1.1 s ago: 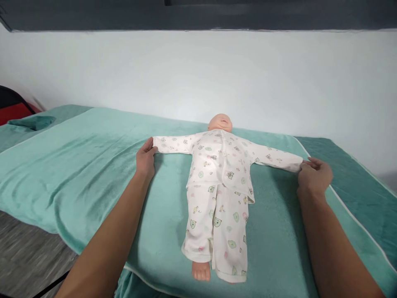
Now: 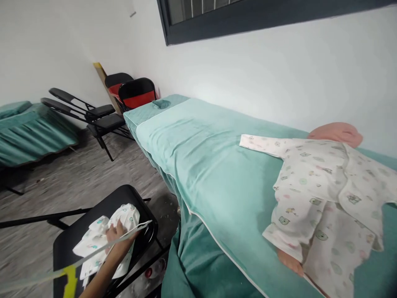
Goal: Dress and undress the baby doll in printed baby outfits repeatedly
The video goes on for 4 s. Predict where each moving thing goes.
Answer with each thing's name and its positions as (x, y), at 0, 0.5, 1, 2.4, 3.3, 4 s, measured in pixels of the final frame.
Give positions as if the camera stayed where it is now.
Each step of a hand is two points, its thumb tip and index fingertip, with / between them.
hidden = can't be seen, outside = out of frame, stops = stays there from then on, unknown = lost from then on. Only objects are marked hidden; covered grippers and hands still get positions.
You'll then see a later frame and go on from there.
white baby outfit with teal print: hidden hidden (155, 186) outside outside outside

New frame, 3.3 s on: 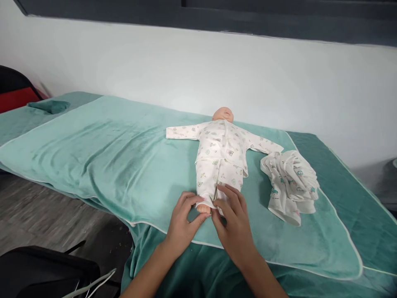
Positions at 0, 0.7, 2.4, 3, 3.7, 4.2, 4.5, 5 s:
pastel printed baby shirt: (222, 142) (222, 142) (222, 142) (222, 142) (223, 147) (223, 149) stops
left hand: (207, 211)/(204, 201) (202, 212)/(203, 202) (77, 262)/(73, 256) (94, 264)/(91, 257) (220, 122)/(226, 119) (222, 122)/(228, 120) (225, 123)/(230, 121) (224, 128)/(231, 126)
right hand: (217, 206)/(213, 207) (215, 215)/(209, 213) unknown

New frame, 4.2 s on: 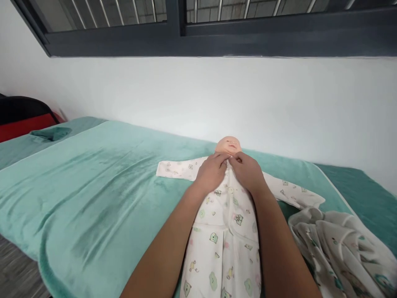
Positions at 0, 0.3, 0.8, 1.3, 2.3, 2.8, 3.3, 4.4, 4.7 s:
pastel printed baby shirt: (228, 195) (228, 195) (225, 199) (225, 199) (225, 201) (225, 203) (225, 202) (193, 188) (193, 200)
left hand: (225, 161)/(233, 157) (228, 164)/(236, 160) (227, 173)/(236, 170) (225, 172)/(236, 171) (230, 187)/(236, 186) (230, 195)/(231, 196) (235, 194)/(224, 193) (178, 174)/(188, 169) (198, 175)/(204, 170)
right hand: (232, 159)/(235, 165) (238, 157)/(240, 162) (234, 175)/(237, 173) (233, 175)/(239, 175) (239, 177)/(238, 176) (236, 186)/(234, 186) (236, 178)/(236, 183) (256, 191)/(249, 175) (256, 189)/(249, 173)

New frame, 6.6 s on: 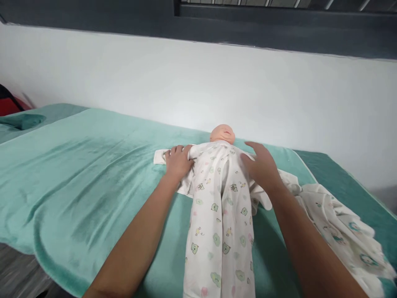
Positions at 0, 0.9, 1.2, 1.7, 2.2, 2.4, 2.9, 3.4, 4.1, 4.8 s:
baby doll: (221, 159) (219, 161) (225, 167) (233, 170) (230, 169) (226, 167) (221, 161) (218, 155) (215, 152) (211, 149)
pastel printed baby shirt: (188, 178) (187, 178) (191, 175) (196, 176) (194, 177) (191, 176) (252, 181) (254, 181) (254, 182) (251, 185)
left hand: (190, 158)/(192, 147) (186, 156)/(190, 147) (178, 155)/(185, 146) (186, 157)/(190, 146) (189, 153)/(188, 150) (181, 152)/(181, 149) (172, 157)/(175, 143) (249, 166)/(250, 166) (245, 161)/(248, 158) (237, 155)/(242, 152)
right hand: (242, 154)/(241, 143) (190, 157)/(192, 156) (195, 153)/(192, 152) (203, 150)/(202, 150) (196, 150)/(193, 150) (195, 148)/(190, 141) (256, 166)/(250, 157) (262, 165)/(257, 159) (268, 167)/(262, 159) (271, 167)/(271, 159)

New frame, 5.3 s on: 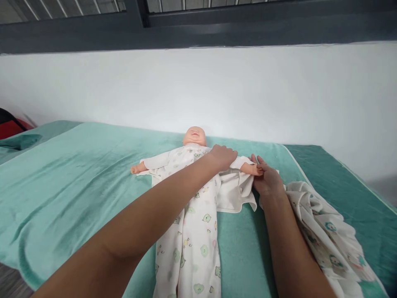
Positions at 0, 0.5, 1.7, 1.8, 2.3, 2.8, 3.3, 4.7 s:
baby doll: (193, 156) (193, 164) stops
pastel printed baby shirt: (236, 188) (233, 187) (223, 188) stops
pastel printed baby pants: (190, 232) (190, 232) (182, 232) (182, 234) (183, 243) (186, 229) (182, 231) (178, 268)
left hand: (226, 164)/(231, 159) (201, 151)/(203, 150) (190, 164)/(182, 169) (187, 165)/(179, 171) (172, 194)/(167, 189) (171, 172)/(168, 174) (171, 177)/(166, 182) (165, 223)/(157, 231)
right hand: (253, 166)/(258, 157) (252, 161)/(250, 157) (205, 167)/(218, 175) (205, 170)/(220, 177) (207, 193)/(213, 189) (215, 177)/(215, 179) (203, 190)/(212, 192) (207, 234)/(216, 241)

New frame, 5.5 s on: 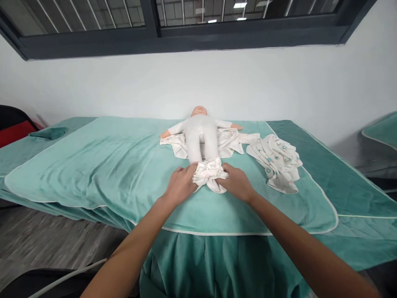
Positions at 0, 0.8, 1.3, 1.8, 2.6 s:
pastel printed baby pants: (210, 175) (201, 193) (197, 143) (191, 162) (170, 147)
left hand: (198, 177)/(198, 169) (187, 186)/(178, 171) (187, 95)/(170, 88) (170, 103)/(149, 114) (169, 130)/(168, 127)
right hand: (218, 178)/(222, 176) (208, 167)/(223, 160) (189, 84)/(208, 90) (221, 110)/(234, 111) (182, 136)/(186, 143)

